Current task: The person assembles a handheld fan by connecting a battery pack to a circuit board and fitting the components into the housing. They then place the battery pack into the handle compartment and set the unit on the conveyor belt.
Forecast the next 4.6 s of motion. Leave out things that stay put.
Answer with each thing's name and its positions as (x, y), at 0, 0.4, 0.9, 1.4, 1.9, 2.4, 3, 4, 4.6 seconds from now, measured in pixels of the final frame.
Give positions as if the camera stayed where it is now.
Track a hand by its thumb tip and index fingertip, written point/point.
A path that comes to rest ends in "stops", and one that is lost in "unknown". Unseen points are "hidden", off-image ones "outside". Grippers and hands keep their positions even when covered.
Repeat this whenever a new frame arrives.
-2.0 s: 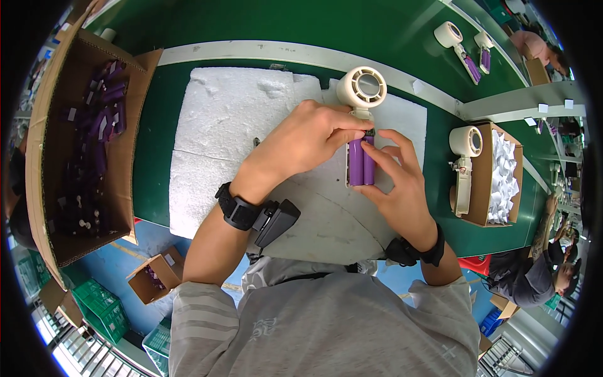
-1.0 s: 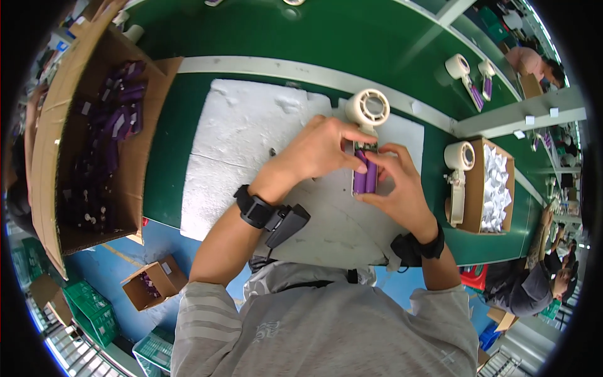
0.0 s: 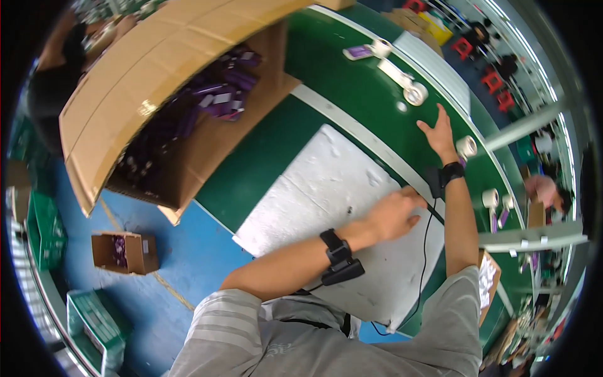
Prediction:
cream handheld fan housing: (403, 82) (416, 87) (436, 237) (407, 258) (411, 278) (402, 251) (403, 244) (411, 248) (411, 247)
purple battery pack: hidden hidden hidden hidden (436, 270) (435, 253) (421, 254) (416, 263) (420, 267)
left hand: (413, 218)/(421, 205) (419, 204)/(424, 195) (313, 106)/(303, 82) (235, 98)/(236, 94) (439, 257)/(438, 252) (400, 245)/(410, 227) (398, 249)/(398, 238) (393, 250)/(406, 246) (396, 255)/(403, 254)
right hand: (420, 123)/(438, 104) (424, 105)/(442, 89) (454, 188)/(454, 172) (418, 237)/(426, 222) (425, 258)/(455, 249) (427, 250)/(434, 240) (406, 250)/(425, 239) (403, 256)/(412, 250) (406, 259)/(412, 257)

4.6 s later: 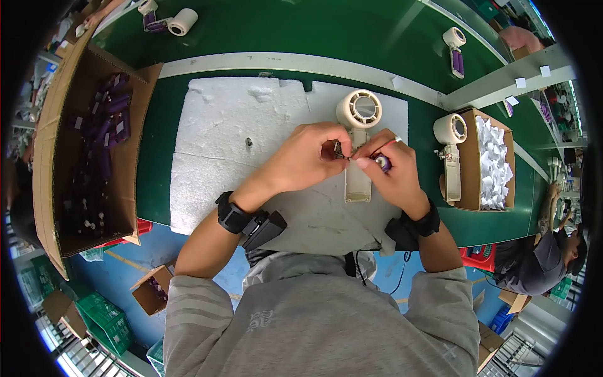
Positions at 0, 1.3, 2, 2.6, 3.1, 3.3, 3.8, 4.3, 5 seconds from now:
left hand: (340, 163)/(347, 158) (349, 157)/(350, 153) (339, 157)/(350, 134) (338, 157)/(346, 137) (337, 156)/(354, 133) (337, 154)/(357, 132) (338, 151)/(349, 135) (336, 152)/(349, 139) (335, 154)/(354, 138)
right hand: (357, 161)/(363, 156) (360, 154)/(360, 150) (354, 156)/(357, 154) (353, 156)/(358, 155) (354, 156)/(356, 147) (354, 149)/(359, 130) (352, 152)/(358, 130) (353, 151)/(357, 131) (359, 153)/(357, 141)

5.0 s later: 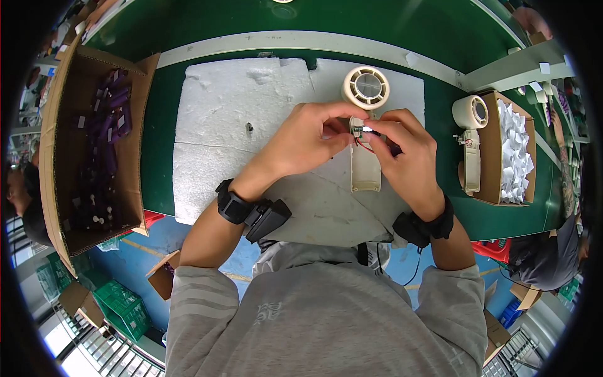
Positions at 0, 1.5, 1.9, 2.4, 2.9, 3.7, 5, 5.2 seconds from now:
cream handheld fan housing: (366, 129) (359, 116) (353, 117) (357, 119) (355, 120) (356, 117) (357, 125) (361, 123)
purple battery pack: (392, 145) (379, 131) (373, 130) (374, 130) (373, 129) (387, 131) (354, 170) (350, 176)
left hand: (345, 139)/(365, 120) (327, 128)/(342, 112) (323, 123)/(338, 109) (328, 125)/(340, 110) (328, 124)/(342, 109) (332, 127)/(347, 111) (330, 131)/(339, 111) (337, 130)/(346, 112)
right hand: (371, 137)/(369, 123) (385, 132)/(387, 116) (383, 143)/(389, 141) (389, 139)/(394, 140) (390, 144)/(393, 143) (523, 151)/(525, 138) (350, 203)/(336, 137) (344, 200)/(338, 148)

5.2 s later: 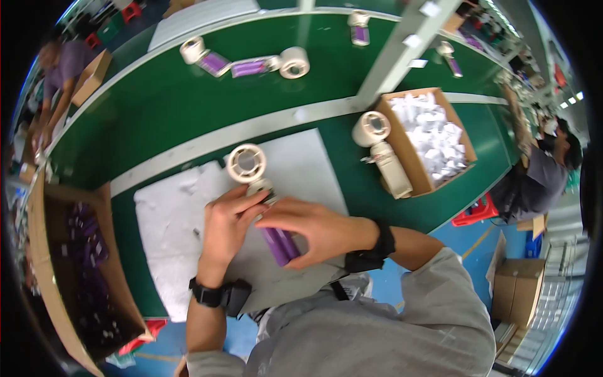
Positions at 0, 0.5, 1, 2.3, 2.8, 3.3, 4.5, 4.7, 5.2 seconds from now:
cream handheld fan housing: (264, 203) (271, 197) (268, 197) (276, 186) (261, 131) (265, 46) stops
purple battery pack: (280, 243) (282, 229) (278, 225) (287, 216) (269, 154) (273, 57) stops
cream handheld fan housing: (383, 154) (383, 154) (383, 154) (383, 154) (383, 154) (381, 153) (275, 199) (275, 199) (274, 186)
purple battery pack: hidden hidden hidden hidden hidden hidden (111, 224) (253, 190) (298, 185)
left hand: (261, 208)/(261, 191) (261, 207)/(266, 190) (259, 208)/(266, 191) (273, 219)/(270, 189) (254, 191)/(240, 160) (213, 168)/(199, 151) (105, 234)/(102, 217) (235, 220)/(219, 183) (278, 206)/(270, 177)
right hand: (289, 261)/(260, 226) (293, 250)/(275, 223) (291, 247)/(273, 222) (291, 241)/(270, 209) (272, 176)/(257, 143) (369, 134)/(365, 101) (283, 178)/(282, 141) (289, 186)/(281, 162) (278, 197)/(285, 179)

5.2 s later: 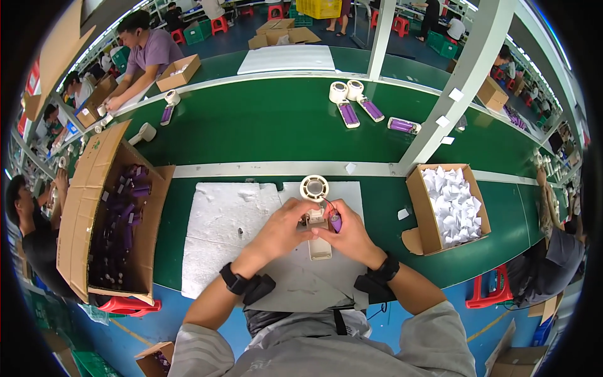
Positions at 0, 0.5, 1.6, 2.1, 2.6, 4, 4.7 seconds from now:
purple battery pack: (335, 221) (337, 228) (332, 232) (328, 238) (335, 232) (346, 230) (343, 234)
left hand: (315, 234)/(316, 209) (310, 223)/(308, 215) (310, 230)/(312, 220) (300, 231)/(312, 224) (303, 235)/(309, 229) (306, 212)/(311, 221) (309, 228)/(314, 220)
right hand: (318, 227)/(327, 215) (322, 229)/(326, 215) (317, 235)/(320, 221) (316, 238)/(314, 222) (316, 234)/(320, 221) stops

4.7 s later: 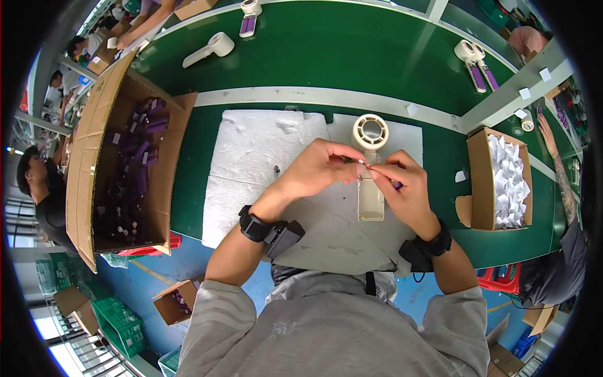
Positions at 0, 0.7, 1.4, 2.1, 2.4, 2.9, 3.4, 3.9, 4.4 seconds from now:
purple battery pack: (396, 183) (388, 184) (386, 184) (382, 177) (383, 172) (387, 171) (390, 170) (394, 168) (396, 162)
right hand: (372, 173)/(370, 165) (366, 177)/(366, 172) (366, 176)/(367, 175) (359, 174)/(369, 157) (360, 170)/(369, 153) (365, 169)/(370, 150) (365, 168)/(371, 150) (372, 162)/(379, 150) (377, 161)/(380, 152)

